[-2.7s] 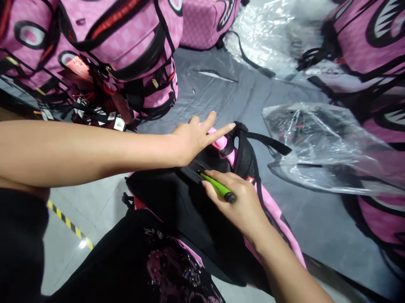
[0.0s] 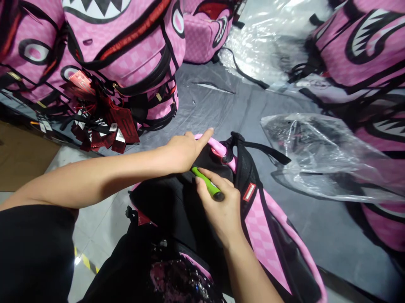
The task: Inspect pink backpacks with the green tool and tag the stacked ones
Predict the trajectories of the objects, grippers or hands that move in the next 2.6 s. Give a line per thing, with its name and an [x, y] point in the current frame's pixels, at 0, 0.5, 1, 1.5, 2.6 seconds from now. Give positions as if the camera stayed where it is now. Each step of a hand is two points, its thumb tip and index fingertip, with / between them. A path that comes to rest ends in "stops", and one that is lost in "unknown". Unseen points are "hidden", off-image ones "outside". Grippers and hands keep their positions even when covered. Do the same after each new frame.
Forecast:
green pen-shaped tool: [208, 183] [207, 181] [225, 188] hidden hidden
pink shark backpack: [218, 223] [219, 222] [209, 211] [222, 211] [215, 222]
right hand: [199, 178]/[197, 170] [199, 178]/[196, 170] [224, 183]/[219, 175] [321, 178]/[311, 168] [330, 194]/[317, 190]

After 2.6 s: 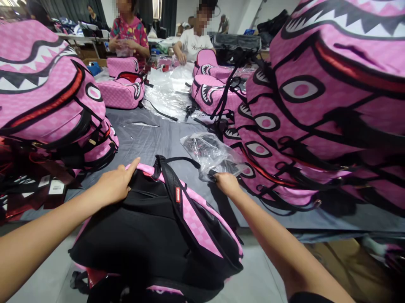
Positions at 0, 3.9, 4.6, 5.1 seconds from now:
green pen-shaped tool: hidden hidden [189, 201] [225, 193]
pink shark backpack: [158, 231] [116, 66] stops
pink shark backpack: [44, 93] [14, 76] [122, 178] [142, 235]
left hand: [129, 184]/[139, 159] [68, 113]/[57, 113] unknown

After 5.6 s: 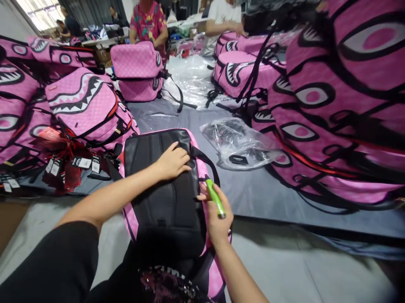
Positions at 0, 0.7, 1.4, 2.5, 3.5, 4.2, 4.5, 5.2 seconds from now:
green pen-shaped tool: [215, 198] [222, 204] [210, 186] [213, 179] [252, 203] [190, 203] [200, 201] [200, 183]
pink shark backpack: [166, 192] [162, 185] [159, 178] [160, 176] [174, 213] [189, 213] [188, 210] [188, 203]
left hand: [193, 171]/[188, 162] [185, 183]/[180, 173] [186, 177]/[182, 179] [183, 177]/[182, 180] [198, 213]/[185, 213] [181, 170]/[192, 146] [181, 174]/[201, 147] [185, 166]/[194, 146]
right hand: [210, 200]/[212, 186] [206, 197]/[209, 192] [196, 180]/[199, 180] [197, 175]/[199, 178] [232, 195]/[234, 197] [184, 197]/[179, 191] [189, 202]/[188, 190] [192, 185]/[188, 182]

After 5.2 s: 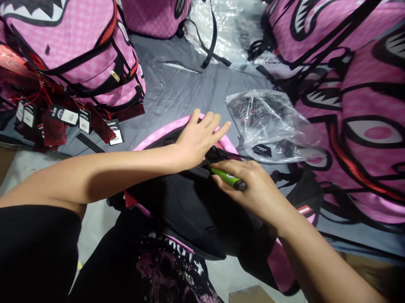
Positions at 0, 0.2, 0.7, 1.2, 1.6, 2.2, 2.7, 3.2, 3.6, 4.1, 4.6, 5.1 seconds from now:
green pen-shaped tool: [227, 178] [229, 180] [222, 176] [221, 174] [220, 174] [218, 175] [219, 178] [214, 180] [206, 183] [203, 180] [196, 168] [187, 159]
pink shark backpack: [199, 194] [199, 192] [195, 188] [195, 188] [193, 189] [192, 191] [194, 192] [198, 198] [199, 212] [193, 208] [193, 201] [188, 195]
left hand: [206, 148]/[229, 122] [207, 145]/[228, 124] [208, 146]/[229, 125] [207, 143]/[228, 126] [205, 142]/[226, 125] [204, 141]/[225, 125] [205, 142]/[226, 125] [188, 150]/[229, 127] [167, 144]/[212, 125] [166, 147]/[199, 117] [168, 138]/[187, 113] [167, 135]/[189, 110]
right hand: [214, 177]/[209, 171] [216, 177]/[210, 169] [210, 172]/[206, 166] [207, 166]/[205, 162] [208, 168]/[207, 163] [206, 168]/[207, 167] [207, 167]/[207, 167] [203, 171]/[202, 168] [197, 177]/[195, 173] [193, 174]/[191, 170] [185, 165]/[185, 158] [177, 157]/[177, 152]

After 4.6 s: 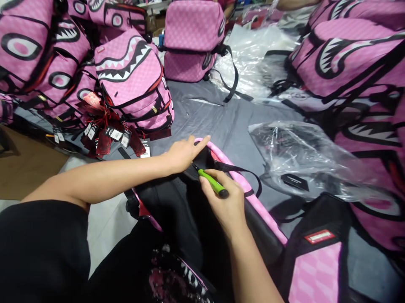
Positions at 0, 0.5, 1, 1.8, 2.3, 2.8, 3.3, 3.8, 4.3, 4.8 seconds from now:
green pen-shaped tool: [213, 183] [205, 174] [203, 175] [199, 171] [200, 171] [322, 203] [291, 183] [338, 181] [204, 174] [206, 179]
pink shark backpack: [209, 217] [204, 209] [204, 206] [202, 204] [202, 204] [198, 205] [207, 214] [207, 213] [210, 221] [199, 215]
small black tag card: hidden hidden hidden hidden hidden hidden hidden [282, 169] [197, 171] [197, 172]
left hand: [190, 155]/[208, 137] [189, 153]/[209, 135] [190, 155]/[212, 136] [192, 153]/[210, 137] [193, 152]/[210, 137] [188, 151]/[210, 136] [191, 159]/[211, 135] [202, 156]/[206, 131] [177, 168]/[177, 147] [174, 169]/[175, 148]
right hand: [203, 178]/[203, 172] [196, 171]/[196, 167] [193, 168]/[195, 164] [192, 168]/[193, 164] [193, 168]/[192, 164] [292, 183]/[283, 172] [302, 185]/[297, 183] [294, 169]/[292, 171] [209, 178]/[203, 179] [212, 181]/[200, 175]

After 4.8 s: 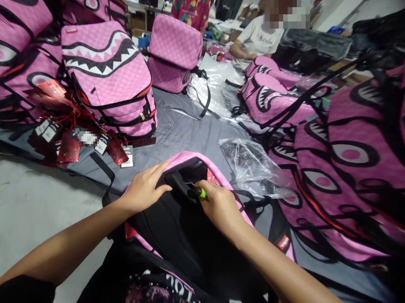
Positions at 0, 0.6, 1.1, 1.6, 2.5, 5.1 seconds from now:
green pen-shaped tool: [200, 193] [221, 212] [297, 209] [296, 182] [193, 190] hidden
pink shark backpack: [199, 231] [198, 224] [205, 226] [205, 226] [210, 230] outside
pink shark backpack: [108, 72] [108, 72] [108, 72] [108, 72] [108, 72] [117, 81]
small black tag card: [190, 185] [202, 193] [206, 198] [217, 196] hidden hidden
small black tag card: hidden hidden [276, 193] [277, 182] hidden hidden
left hand: [170, 184]/[171, 162] [178, 186]/[177, 163] [198, 198]/[198, 201] [199, 190]/[209, 192] [172, 181]/[170, 165] [143, 97]/[134, 98]
right hand: [205, 195]/[194, 189] [216, 198]/[208, 199] [273, 191]/[277, 197] [275, 173]/[271, 172] [207, 191]/[197, 192] unknown

